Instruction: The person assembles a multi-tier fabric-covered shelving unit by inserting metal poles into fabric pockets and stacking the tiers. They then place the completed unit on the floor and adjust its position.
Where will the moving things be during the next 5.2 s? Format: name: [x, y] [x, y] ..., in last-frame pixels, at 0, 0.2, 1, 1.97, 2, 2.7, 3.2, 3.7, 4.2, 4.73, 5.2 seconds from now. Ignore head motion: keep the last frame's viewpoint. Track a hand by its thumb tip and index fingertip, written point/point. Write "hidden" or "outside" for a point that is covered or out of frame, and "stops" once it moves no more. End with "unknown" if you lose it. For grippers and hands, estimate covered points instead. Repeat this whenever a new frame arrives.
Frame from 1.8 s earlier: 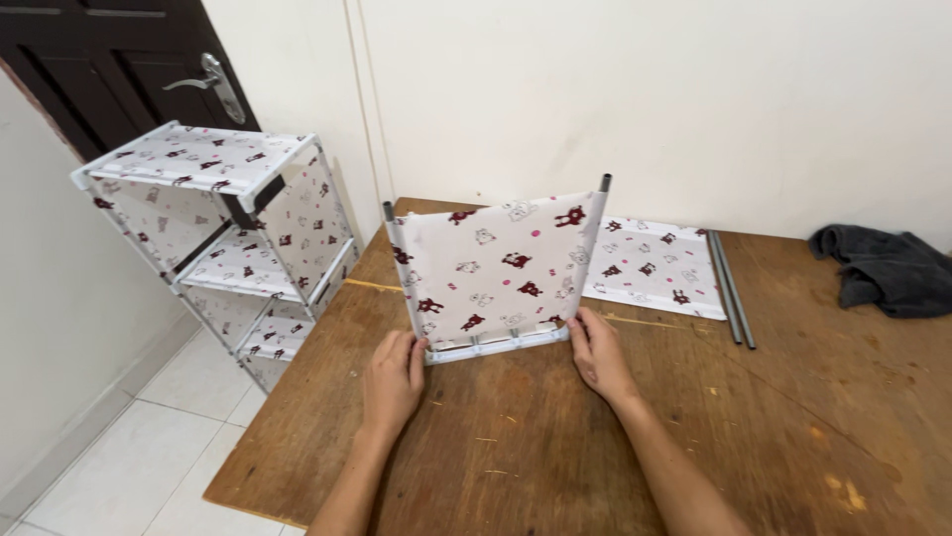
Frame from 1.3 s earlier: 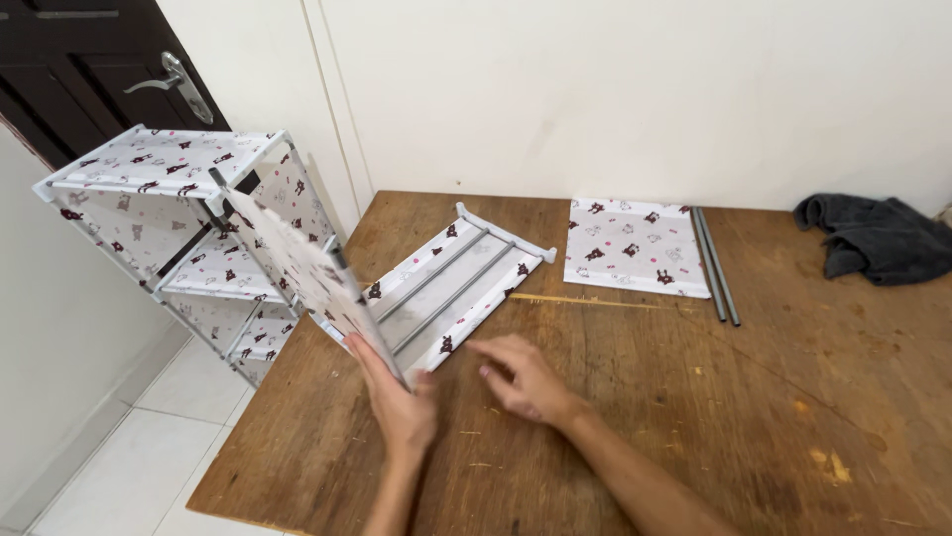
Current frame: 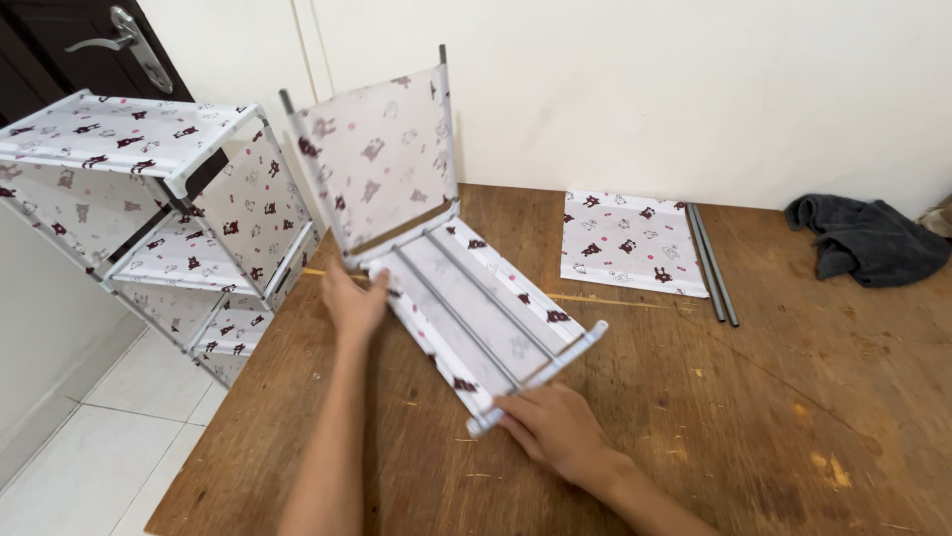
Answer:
fabric-covered shelf tier with white end brackets: [476, 313] [481, 274] [463, 274] stops
bear-print fabric side panel: [379, 156] [413, 126] [423, 122] stops
bear-print fabric side panel: [631, 243] [631, 243] [631, 243] [631, 243] [631, 243] [631, 243] [631, 243] [631, 243] [631, 243] [631, 243] [674, 256]
gray metal pole: [707, 264] [707, 264] [737, 266] [428, 222] [418, 220] [433, 249] [292, 259] [318, 254] [359, 273] [370, 280] [370, 280]
gray metal pole: [717, 266] [717, 266] [749, 272] [545, 189] [575, 184] [567, 217] [578, 219] [580, 218] [580, 224] [582, 254] [582, 254]
left hand: [385, 275]/[338, 257] [441, 314]/[404, 284] [424, 316]/[418, 295] [466, 280]/[472, 280] [459, 280]/[466, 282] [458, 302]/[464, 305] [355, 297]/[357, 294] [377, 311]/[378, 307] [397, 334]/[382, 338] [428, 326]/[384, 297] [530, 352]/[527, 330]
right hand: [500, 417]/[495, 402] [504, 372]/[495, 349] [743, 324]/[754, 334] [568, 289]/[558, 290] [569, 287]/[561, 290] [544, 303]/[551, 305] [547, 298]/[552, 301] [547, 300]/[555, 308] [548, 302]/[559, 313] [645, 289]/[645, 271] [729, 276]/[727, 278]

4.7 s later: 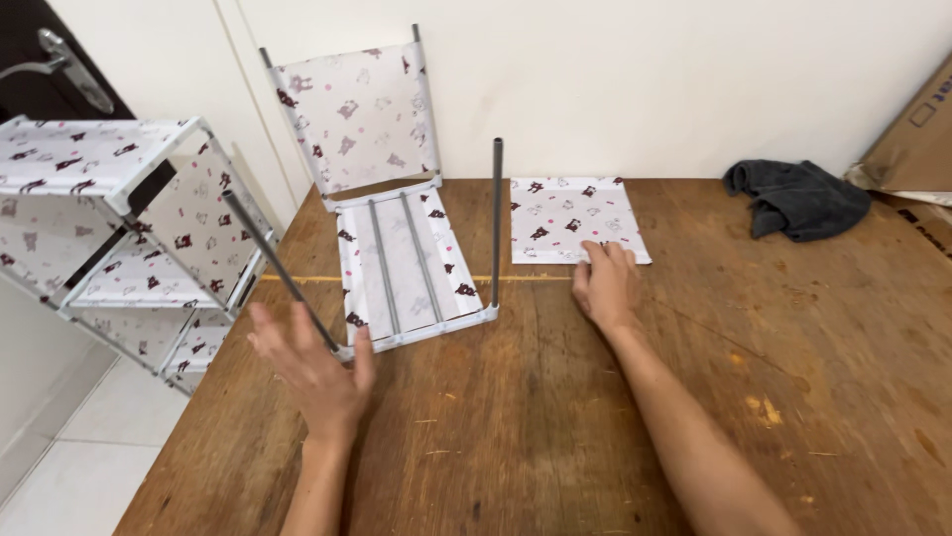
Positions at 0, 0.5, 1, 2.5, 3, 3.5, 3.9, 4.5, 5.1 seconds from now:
bear-print fabric side panel: [574, 219] [605, 229] [702, 190] [362, 36] [363, 40] [355, 40] [360, 34] [377, 33] [384, 36]
gray metal pole: [283, 272] [283, 272] [283, 272] [283, 272] [283, 272] [283, 272] [283, 272] [283, 272] [255, 284]
left hand: [365, 322]/[313, 297] [469, 335]/[464, 314] [570, 287]/[573, 286] [268, 52]/[285, 57] [253, 48]/[278, 57] [209, 50]/[246, 56] [204, 49]/[239, 63] [208, 44]/[253, 65] [206, 41]/[260, 72]
right hand: [579, 263]/[579, 247] [653, 242]/[653, 245] [721, 193]/[759, 95] [484, 26]/[478, 50] [486, 35]/[481, 57] [483, 48]/[487, 70] [489, 100]/[492, 110] [271, 276]/[276, 245] [271, 268]/[278, 256]

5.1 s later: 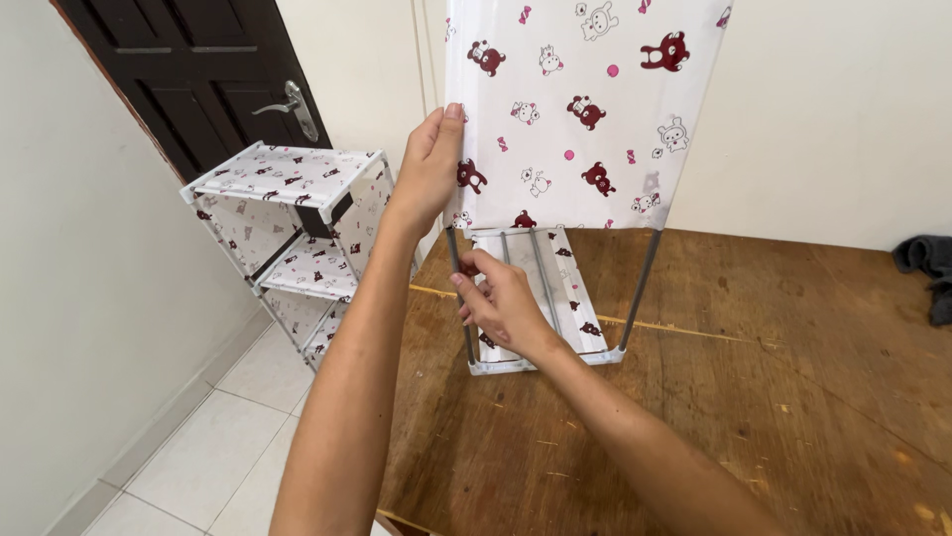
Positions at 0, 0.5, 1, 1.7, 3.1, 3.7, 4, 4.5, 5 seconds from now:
fabric-covered shelf tier with white end brackets: [538, 293] [538, 293] [538, 293] [538, 293] [538, 293] [538, 293] [546, 356] [541, 357] [510, 213]
bear-print fabric side panel: hidden hidden hidden hidden [513, 171] [513, 171] [515, 168] [512, 168] [506, 120]
bear-print fabric side panel: [573, 107] [572, 112] [542, 132] [533, 143] [544, 288] [548, 289] [549, 289] [552, 288] [560, 292]
gray metal pole: [460, 290] [464, 290] [490, 333] [490, 333] [490, 333] [490, 333] [504, 298] [480, 290] [444, 163]
gray metal pole: [641, 287] [641, 287] [641, 287] [641, 287] [641, 287] [641, 287] [644, 280] [637, 277] [629, 224]
left hand: [455, 108]/[479, 130] [446, 141]/[452, 164] [447, 198]/[436, 217] [455, 256]/[456, 250] [468, 349]/[466, 345] [469, 355]/[466, 346] [470, 357]/[469, 348] [471, 357]/[467, 345] [470, 343]/[468, 340]
right hand: [452, 279]/[453, 270] [453, 277]/[454, 271] [593, 254]/[595, 251] [646, 249]/[642, 237] [614, 339]/[614, 333] [612, 343]/[611, 335] [613, 346]/[612, 339] [614, 349]/[615, 331] [613, 339]/[615, 330]

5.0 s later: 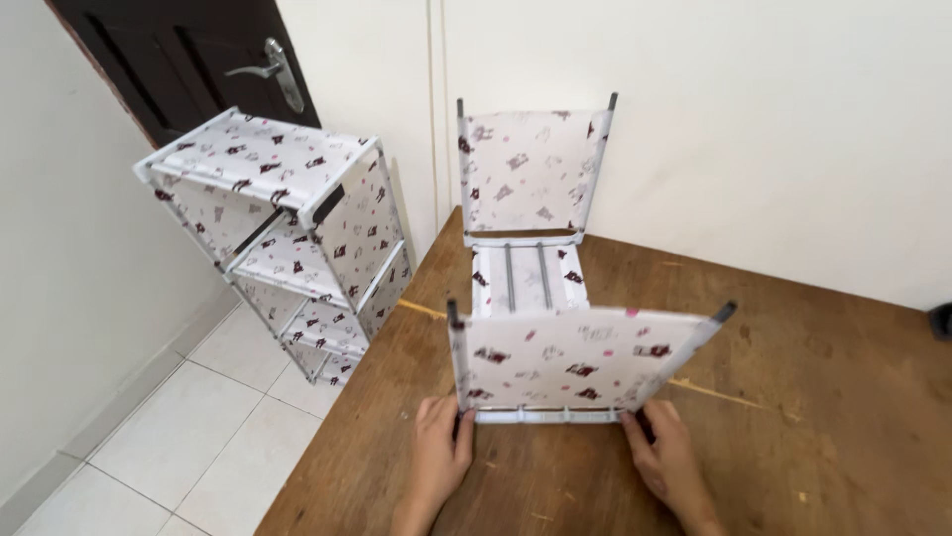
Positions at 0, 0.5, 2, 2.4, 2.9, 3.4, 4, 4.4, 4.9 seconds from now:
fabric-covered shelf tier with white end brackets: [528, 290] [559, 245] [657, 201] [634, 187] [472, 5] outside outside outside outside
bear-print fabric side panel: [533, 170] [502, 103] [752, 314] [727, 300] [501, 130] outside [222, 38] [240, 55] [239, 48]
bear-print fabric side panel: [573, 357] [449, 304] [495, 279] [481, 264] [338, 173] outside [91, 46] [127, 69] [138, 69]
gray metal pole: [460, 360] [358, 148] hidden hidden hidden hidden hidden hidden hidden
gray metal pole: [677, 360] [561, 157] hidden hidden hidden hidden hidden hidden hidden
left hand: [469, 410]/[467, 405] [453, 398]/[456, 392] [455, 261]/[496, 308] [471, 275]/[470, 275] [292, 167]/[303, 175] outside/[17, 17] [75, 61]/[80, 77] [104, 78]/[113, 87] [116, 79]/[123, 91]
right hand: [625, 414]/[629, 403] [618, 342]/[612, 315] [763, 355]/[773, 357] [720, 377]/[727, 376] [612, 302]/[621, 304] [282, 103]/[297, 105] [283, 120]/[293, 123] [309, 130]/[321, 130] [312, 130]/[323, 130]

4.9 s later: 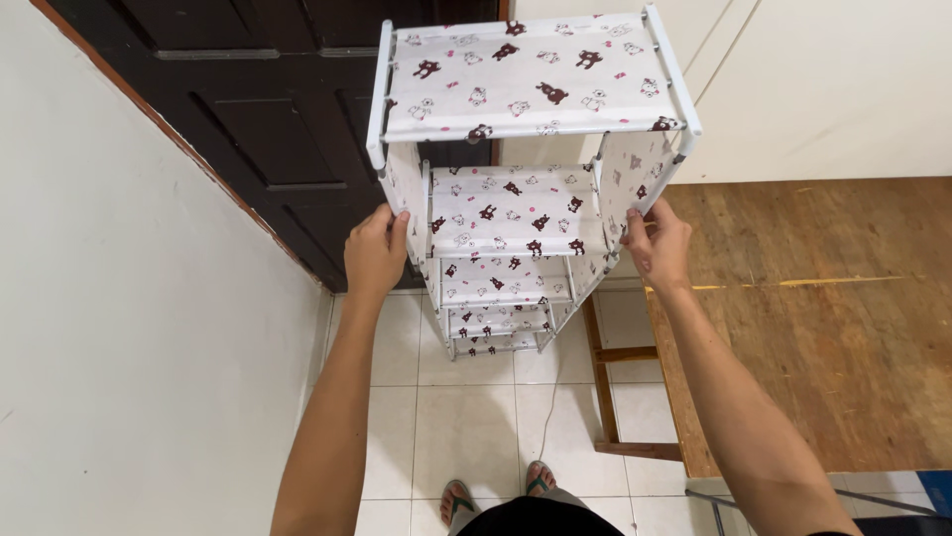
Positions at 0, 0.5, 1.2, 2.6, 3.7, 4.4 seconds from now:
bear-print fabric side panel: [637, 176] [641, 176] [645, 175] [624, 197] [576, 250] [569, 278]
bear-print fabric side panel: [405, 191] [406, 190] [406, 187] [413, 189] [414, 190] [422, 230]
multi-tier bear-print shelving unit: [506, 278] [506, 278] [506, 278] [520, 284] [509, 288] [496, 298]
left hand: [404, 214]/[399, 220] [404, 210]/[399, 214] [404, 211]/[399, 210] [422, 233]/[404, 242] [423, 208]/[415, 209] [440, 256]/[422, 253]
right hand: [633, 211]/[631, 204] [635, 207]/[632, 205] [634, 209]/[631, 202] [417, 276]/[428, 271] [419, 257]/[434, 264] [626, 274]/[625, 267]

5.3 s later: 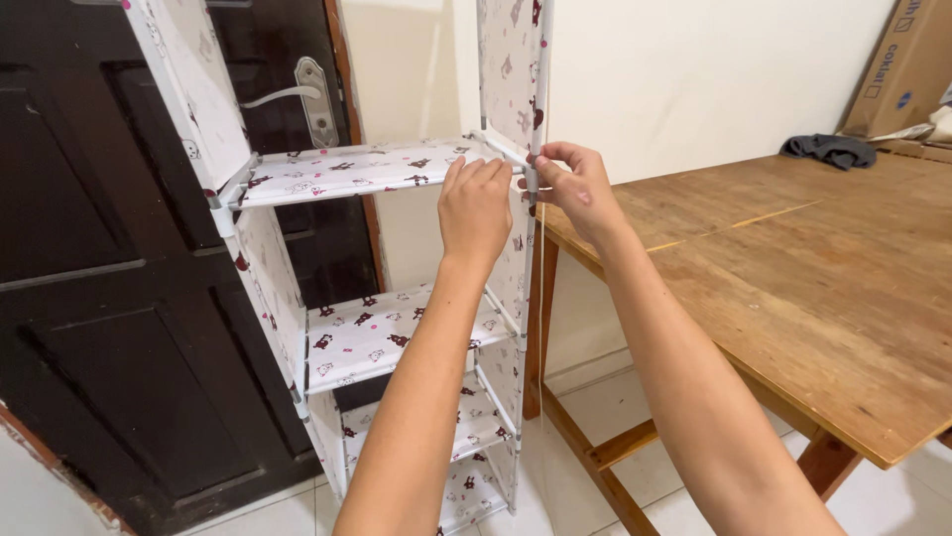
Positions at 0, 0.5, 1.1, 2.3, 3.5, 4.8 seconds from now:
bear-print fabric side panel: [513, 60] [512, 58] [520, 51] [442, 90] [434, 50] [436, 82]
multi-tier bear-print shelving unit: [387, 331] [386, 329] [396, 349] [471, 346] [469, 341] [471, 354]
left hand: [497, 189]/[508, 168] [508, 198]/[503, 161] [526, 282]/[512, 258] [373, 322]/[369, 310] [325, 221]/[345, 221] [317, 233]/[336, 231]
right hand: [539, 158]/[531, 160] [538, 162]/[532, 159] [557, 165]/[545, 162] [598, 195]/[589, 182] [595, 185]/[577, 188] [587, 189]/[574, 199]

